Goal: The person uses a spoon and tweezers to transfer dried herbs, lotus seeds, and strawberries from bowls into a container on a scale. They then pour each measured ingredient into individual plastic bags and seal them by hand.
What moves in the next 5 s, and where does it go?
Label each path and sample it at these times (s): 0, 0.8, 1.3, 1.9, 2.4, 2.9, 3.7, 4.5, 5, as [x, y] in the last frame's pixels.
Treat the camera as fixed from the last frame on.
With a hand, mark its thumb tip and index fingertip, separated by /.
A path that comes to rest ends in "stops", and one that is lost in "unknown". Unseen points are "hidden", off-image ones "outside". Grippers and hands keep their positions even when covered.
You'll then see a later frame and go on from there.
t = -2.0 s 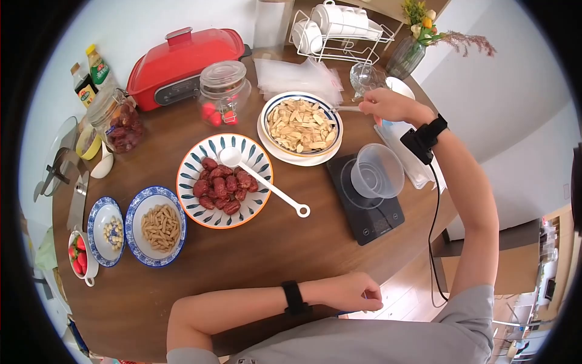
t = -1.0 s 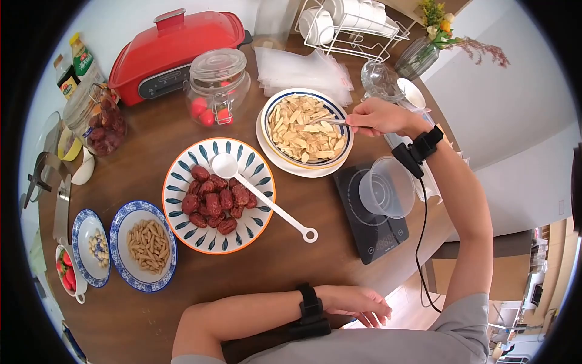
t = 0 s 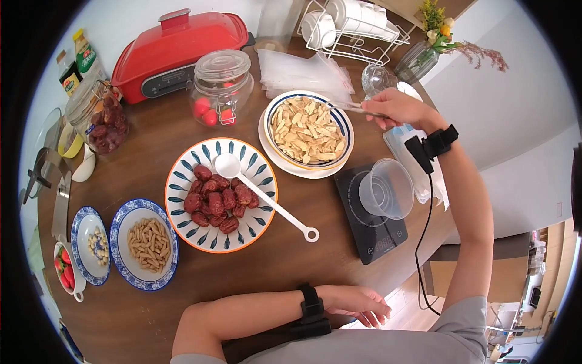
metal tweezers: [355, 108] [353, 107] [341, 117] [337, 114] [340, 111] [348, 104] [425, 175] [358, 113] [344, 121]
bunch of dried herb slices: hidden hidden hidden hidden [318, 107] [324, 101] [404, 170] [382, 200] [382, 200]
right hand: [362, 104]/[375, 121] [360, 104]/[375, 119] [341, 110]/[354, 129] [338, 111]/[352, 127] [343, 109]/[355, 124] [353, 103]/[365, 117] [432, 175]/[437, 190] [369, 110]/[384, 117] [351, 115]/[366, 120]

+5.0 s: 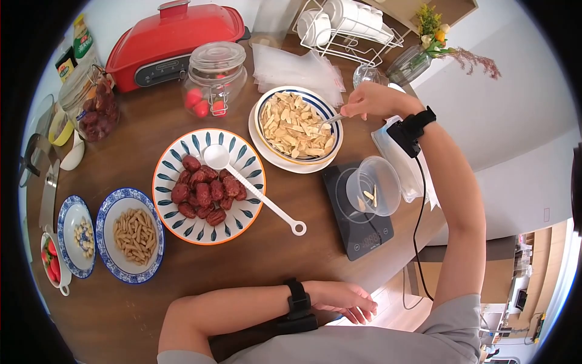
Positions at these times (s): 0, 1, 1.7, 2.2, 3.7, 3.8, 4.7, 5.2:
metal tweezers: [335, 118] [332, 117] [376, 125] [397, 178] [324, 119] [325, 120] [326, 120] [333, 114]
bunch of dried herb slices: hidden [319, 124] [361, 131] [370, 192] [362, 195] stops
right hand: [341, 112]/[356, 118] [338, 115]/[353, 123] [384, 122]/[396, 132] [409, 172]/[419, 175] [330, 116]/[351, 116] [331, 116]/[352, 116] [331, 116]/[353, 120] [341, 111]/[362, 117]

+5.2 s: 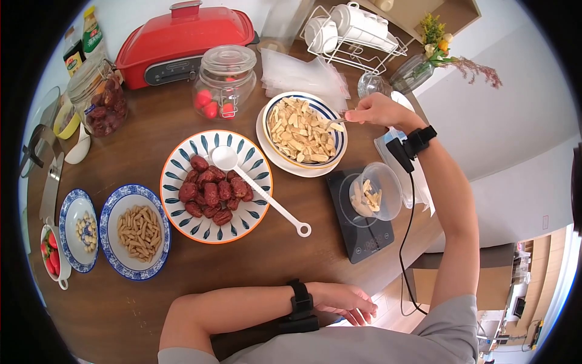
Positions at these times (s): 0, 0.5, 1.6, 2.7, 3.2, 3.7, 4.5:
metal tweezers: [338, 120] [396, 178] [326, 134] [332, 131] [368, 141] [397, 163] [338, 126]
right hand: [346, 117]/[366, 124] [401, 171]/[417, 173] [333, 132]/[360, 139] [340, 129]/[361, 136] [374, 139]/[393, 149] [402, 160]/[420, 168] [344, 122]/[366, 127]

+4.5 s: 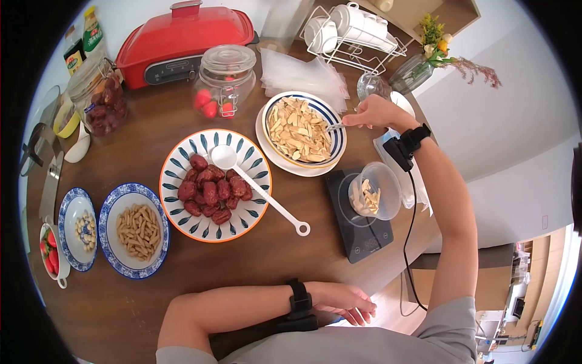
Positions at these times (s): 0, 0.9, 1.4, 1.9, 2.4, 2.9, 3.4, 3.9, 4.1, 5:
metal tweezers: [337, 126] [346, 126] [397, 176] [354, 142] [343, 133] [349, 122] [342, 137] [328, 137] [327, 138] [331, 130]
right hand: [344, 122]/[365, 127] [353, 124]/[371, 131] [403, 174]/[419, 179] [361, 144]/[380, 141] [342, 145]/[359, 128] [344, 132]/[365, 121] [349, 132]/[379, 139] [333, 136]/[361, 144] [333, 135]/[359, 143] [337, 130]/[361, 139]

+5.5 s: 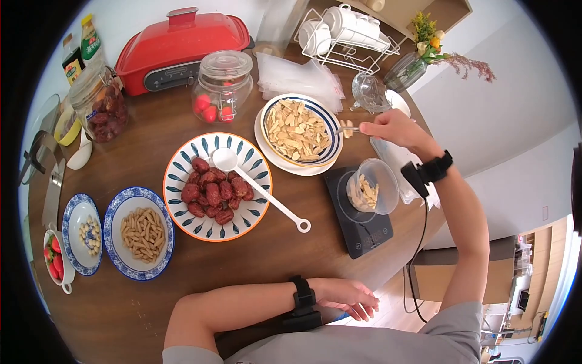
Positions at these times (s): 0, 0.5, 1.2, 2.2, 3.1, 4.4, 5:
metal tweezers: [355, 128] [397, 160] [331, 129] [320, 128] [366, 125] [321, 101] [303, 102]
right hand: [361, 128]/[381, 140] [402, 159]/[421, 170] [327, 123]/[351, 135] [326, 128]/[349, 135] [374, 126]/[391, 140] [324, 97]/[348, 107] [300, 100]/[325, 108]

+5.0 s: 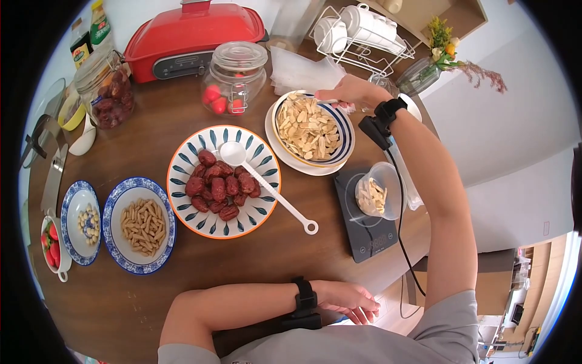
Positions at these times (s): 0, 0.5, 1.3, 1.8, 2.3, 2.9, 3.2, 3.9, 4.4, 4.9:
metal tweezers: [316, 99] [321, 105] [327, 103] [334, 102] [368, 116] [408, 170] [415, 159] [362, 108] [334, 107] [329, 107]
bunch of dried herb slices: hidden hidden [308, 109] [314, 108] [349, 118] [394, 177] [378, 195] hidden hidden hidden
right hand: [313, 97]/[338, 108] [314, 103]/[337, 111] [322, 101]/[343, 112] [330, 97]/[351, 110] [365, 110]/[388, 124] [410, 165]/[427, 179] [418, 157]/[435, 172] [365, 106]/[384, 114] [334, 105]/[357, 114] [326, 104]/[349, 114]

